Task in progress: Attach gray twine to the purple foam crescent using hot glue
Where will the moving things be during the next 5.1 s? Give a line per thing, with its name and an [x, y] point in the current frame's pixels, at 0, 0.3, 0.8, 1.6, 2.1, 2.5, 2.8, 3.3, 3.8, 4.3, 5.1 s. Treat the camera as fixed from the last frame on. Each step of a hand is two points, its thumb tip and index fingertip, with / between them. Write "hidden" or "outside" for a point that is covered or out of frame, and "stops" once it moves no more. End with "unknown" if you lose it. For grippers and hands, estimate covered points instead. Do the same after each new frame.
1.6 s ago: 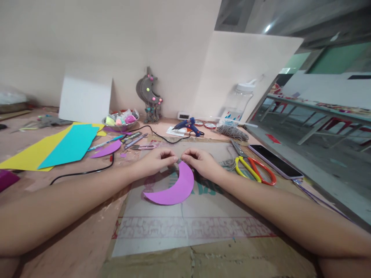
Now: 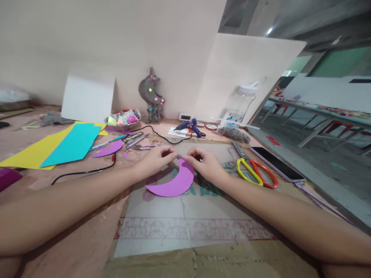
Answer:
blue hot glue gun: [190, 125] [190, 125] [190, 125] [190, 125] [200, 125] [196, 120] [193, 118] [213, 154] [209, 157] stops
right hand: [184, 157]/[187, 160] [186, 155]/[191, 158] [204, 142]/[202, 137] [190, 129]/[193, 128] [198, 133]/[198, 133] unknown

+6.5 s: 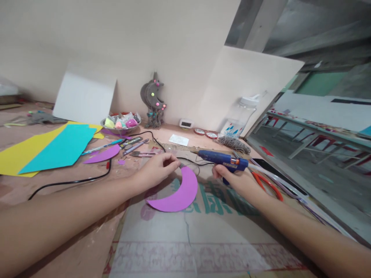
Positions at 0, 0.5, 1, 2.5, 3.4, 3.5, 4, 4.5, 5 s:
purple foam crescent: [184, 196] [184, 198] [184, 198] [185, 199] [186, 205] [186, 206] [187, 209] [187, 195] [189, 174]
blue hot glue gun: [223, 160] [209, 132] [192, 132] stops
gray twine strand: [182, 166] [183, 167] [183, 167] [183, 168] [185, 172] [186, 172] [186, 173] [184, 163] [183, 151]
left hand: [181, 162]/[178, 169] [181, 164]/[179, 170] [181, 163]/[179, 170] [181, 166]/[179, 173] [182, 170]/[180, 176] [182, 170]/[180, 177] [183, 172]/[182, 177] [180, 161]/[179, 168] [176, 151]/[175, 155]
right hand: [216, 164]/[218, 178] [205, 139]/[207, 138] [191, 137]/[193, 139] [191, 168]/[191, 170] [190, 168]/[190, 169] [190, 168]/[190, 169] [189, 168]/[189, 170] [199, 157]/[195, 153] [196, 164]/[198, 165]

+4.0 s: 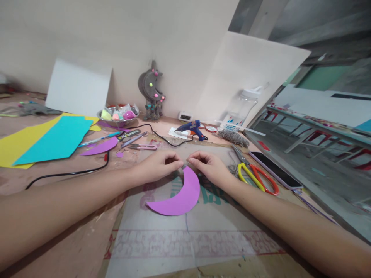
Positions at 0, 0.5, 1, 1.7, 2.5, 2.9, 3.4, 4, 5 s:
purple foam crescent: [186, 199] [186, 186] [188, 165] [191, 153] [199, 150] [200, 149] [202, 145] [197, 150] [213, 137]
gray twine strand: [185, 165] [183, 155] [183, 142] [180, 150] [177, 157] [177, 154] [179, 146] [174, 157] [183, 143]
left hand: [182, 163]/[181, 169] [180, 153]/[178, 160] [175, 143]/[174, 147] [178, 150]/[174, 158] [179, 149]/[176, 155] [178, 143]/[179, 152] [178, 145]/[179, 160] [174, 142]/[175, 146] [178, 144]/[182, 150]
right hand: [189, 160]/[189, 162] [199, 148]/[194, 145] [195, 156]/[198, 157] [200, 161]/[192, 159] [201, 147]/[201, 153] [200, 147]/[199, 151] [202, 146]/[200, 145] [198, 151]/[197, 152] [212, 139]/[208, 140]

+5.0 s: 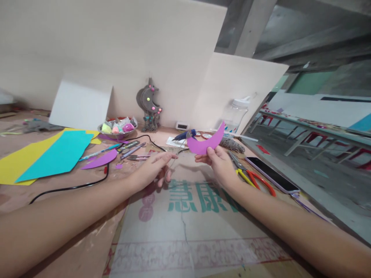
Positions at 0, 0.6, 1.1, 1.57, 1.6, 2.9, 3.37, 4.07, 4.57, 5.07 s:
purple foam crescent: [207, 146] [191, 159] [191, 159] [185, 156] [184, 156] [186, 157] [186, 158] [188, 159] [191, 165] [191, 170]
gray twine strand: [179, 153] [174, 168] [173, 170] [187, 177] [188, 178] [176, 220] [177, 216] [176, 223] stops
left hand: [173, 154]/[178, 159] [170, 152]/[172, 157] [171, 154]/[171, 159] [168, 151]/[166, 156] [168, 151]/[166, 156] [170, 152]/[167, 157] [169, 153]/[167, 158] [169, 153]/[168, 159] [172, 157]/[171, 162] [173, 161]/[170, 167]
right hand: [206, 147]/[202, 149] [194, 159]/[190, 159] [192, 160]/[189, 160] [207, 182]/[205, 181] [206, 181]/[205, 182] [220, 196]/[216, 196] [220, 166]/[216, 170] [212, 165]/[212, 171] [197, 158]/[201, 166] [207, 153]/[205, 148]

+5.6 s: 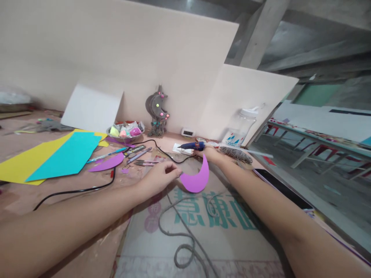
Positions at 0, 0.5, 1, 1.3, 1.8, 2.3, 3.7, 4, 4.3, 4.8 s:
purple foam crescent: [199, 181] [197, 180] [193, 176] [192, 180] stops
blue hot glue gun: [194, 146] [208, 132] [221, 173] [211, 180] stops
right hand: [193, 152]/[195, 153] [204, 140]/[201, 139] [212, 176]/[209, 178] [204, 186]/[206, 188] [203, 186]/[207, 187] [201, 186]/[203, 185] [202, 186]/[204, 186] [202, 186]/[203, 185] [202, 185]/[204, 185] [203, 184]/[206, 186]

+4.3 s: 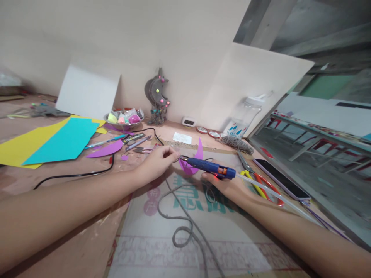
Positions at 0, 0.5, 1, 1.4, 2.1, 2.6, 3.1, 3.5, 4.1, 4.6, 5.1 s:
purple foam crescent: [192, 169] [191, 168] [190, 168] [190, 167] [197, 166] [197, 166] [198, 166] [199, 167] [197, 167] [196, 158] [191, 153]
blue hot glue gun: [210, 168] [211, 167] [211, 166] [211, 165] [219, 128] [197, 132] [197, 132] [196, 131] [194, 130] stops
left hand: [181, 154]/[175, 161] [180, 154]/[175, 160] [180, 153]/[175, 160] [181, 154]/[176, 160] [181, 154]/[177, 161] [181, 153]/[177, 160] [180, 153]/[177, 159] [181, 154]/[177, 160] [181, 154]/[177, 160] [178, 149]/[176, 155] [177, 146]/[174, 154]

